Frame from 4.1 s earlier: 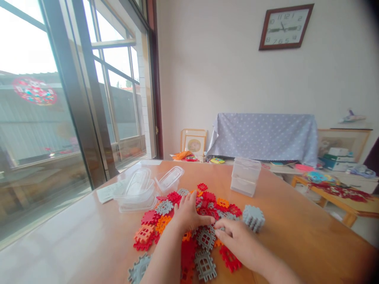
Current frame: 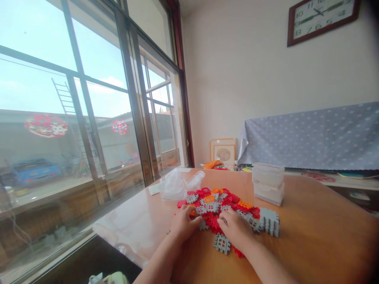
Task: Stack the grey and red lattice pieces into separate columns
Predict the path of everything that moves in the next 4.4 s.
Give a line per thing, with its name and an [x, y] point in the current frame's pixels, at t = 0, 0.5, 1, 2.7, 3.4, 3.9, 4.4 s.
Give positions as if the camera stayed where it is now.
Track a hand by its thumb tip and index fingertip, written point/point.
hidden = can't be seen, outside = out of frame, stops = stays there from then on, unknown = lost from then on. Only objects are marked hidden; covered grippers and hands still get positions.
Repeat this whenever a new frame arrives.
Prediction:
left hand: [201, 218]/[198, 211] [202, 194]/[200, 195] [189, 213]/[182, 207] [192, 215]/[192, 207] [192, 215]/[195, 197] [197, 199]/[197, 193] [202, 216]/[199, 211]
right hand: [220, 219]/[222, 222] [221, 219]/[221, 221] [221, 218]/[220, 220] [220, 219]/[220, 220] [220, 220]/[218, 219] [221, 218]/[219, 218] [216, 230]/[214, 226]

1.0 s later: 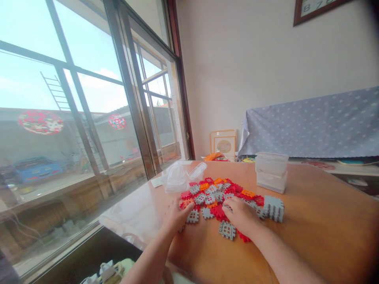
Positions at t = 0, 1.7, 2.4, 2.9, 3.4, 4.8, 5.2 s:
solid grey lattice piece: [207, 213] [207, 213] [207, 213] [207, 213] [207, 213] [200, 207] [213, 206]
left hand: [193, 203]/[186, 198] [197, 205]/[196, 197] [196, 205]/[198, 187] [200, 189]/[201, 184] [206, 205]/[203, 201] [201, 212]/[200, 207] [211, 203]/[208, 200]
right hand: [225, 207]/[224, 208] [225, 207]/[224, 208] [225, 209]/[223, 208] [225, 206]/[224, 207] [221, 218]/[218, 215] [218, 215]/[212, 200] [219, 216]/[213, 197]

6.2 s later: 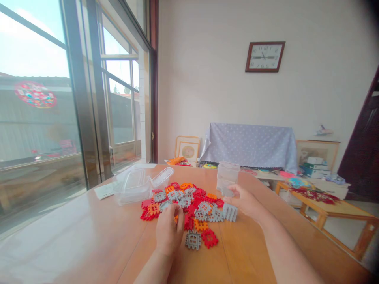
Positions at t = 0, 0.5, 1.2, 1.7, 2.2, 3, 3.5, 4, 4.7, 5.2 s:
stack of grey lattice pieces: [230, 212] [230, 212] [230, 210] [231, 209] [231, 209] [234, 205] [239, 201] stops
left hand: [182, 212]/[181, 212] [181, 212]/[181, 212] [182, 212]/[181, 212] [183, 212]/[182, 212] [183, 212]/[182, 212] [183, 211]/[182, 211] [184, 212]/[183, 212] [185, 211]/[183, 211] [182, 214]/[183, 214] [187, 220]/[186, 219]
right hand: [225, 199]/[227, 190] [232, 208]/[233, 199] [230, 210]/[229, 197] [233, 223]/[239, 194] [232, 221]/[236, 194] [234, 215]/[239, 195] [239, 210]/[244, 192] [239, 210]/[244, 191] [247, 203]/[246, 188] [224, 192]/[226, 186]

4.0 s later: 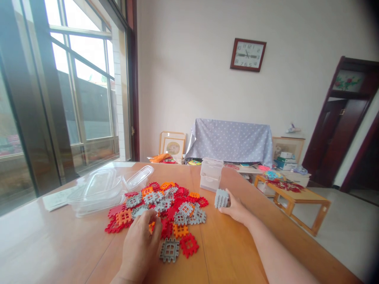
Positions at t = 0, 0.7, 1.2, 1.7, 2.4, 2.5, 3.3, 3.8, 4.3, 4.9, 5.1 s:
orange lattice piece: [194, 196] [194, 196] [194, 196] [194, 196] [187, 207] [185, 206] [157, 229] [157, 229] [157, 229] hidden hidden
pile of red, grey and orange lattice pieces: [163, 211] [163, 211] [163, 211] [163, 211] [163, 211] [163, 211] [163, 211] [158, 214] [156, 214] stops
left hand: [160, 219]/[158, 219] [157, 223]/[158, 222] [163, 229]/[161, 228] [173, 244]/[164, 237] [158, 235]/[161, 228] [155, 234]/[161, 226] [166, 231]/[165, 227] [174, 247]/[170, 238] [151, 233]/[155, 231] [158, 225]/[156, 214] [189, 255]/[186, 230]
right hand: [222, 209]/[227, 189] [229, 202]/[229, 185] [206, 193]/[208, 185] [179, 217]/[184, 201] [190, 199]/[186, 197] [192, 197]/[187, 196] [196, 199]/[195, 195] [187, 217]/[190, 223] [176, 227]/[169, 222] [190, 204]/[188, 199] [189, 210]/[188, 207]

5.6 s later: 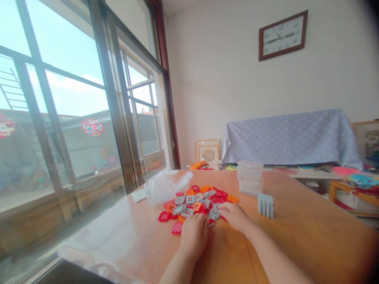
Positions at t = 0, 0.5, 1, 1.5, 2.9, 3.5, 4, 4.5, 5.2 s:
grey window lattice piece: hidden hidden [213, 216] [212, 216] [214, 213] [205, 204] [202, 205] [202, 205] hidden
pile of red, grey and orange lattice pieces: [197, 207] [198, 210] [197, 210] [194, 211] [187, 210] [187, 210] [187, 210] [187, 208] [182, 209]
left hand: [208, 219]/[207, 228] [192, 205]/[192, 213] [183, 192]/[185, 191] [185, 192]/[187, 193] [203, 213]/[201, 211] [199, 211]/[204, 197] [190, 201]/[194, 196] [190, 200]/[192, 197] [185, 196]/[188, 195]
right hand: [221, 211]/[220, 213] [225, 211]/[225, 213] [214, 222]/[216, 206] [215, 219]/[215, 216] [210, 214]/[219, 215] [207, 198]/[210, 198] [229, 194]/[233, 191] [210, 200]/[221, 195] [199, 189]/[199, 190]

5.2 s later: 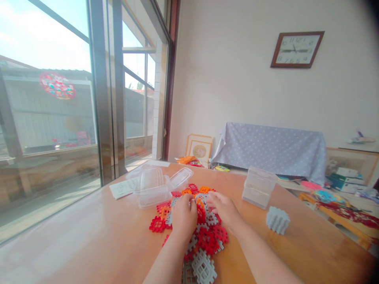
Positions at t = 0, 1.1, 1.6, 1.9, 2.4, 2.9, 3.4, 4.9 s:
left hand: [192, 201]/[194, 200] [201, 215]/[199, 213] [193, 206]/[191, 199] [190, 196]/[188, 192] [200, 216]/[195, 200] [192, 207]/[193, 207] [195, 198]/[195, 201] [193, 209]/[190, 207]
right hand: [211, 195]/[207, 194] [205, 192]/[208, 194] [200, 192]/[201, 193] [208, 182]/[205, 189] [213, 206]/[217, 197] [216, 200]/[217, 193] [213, 223]/[205, 201] [186, 195]/[187, 189]

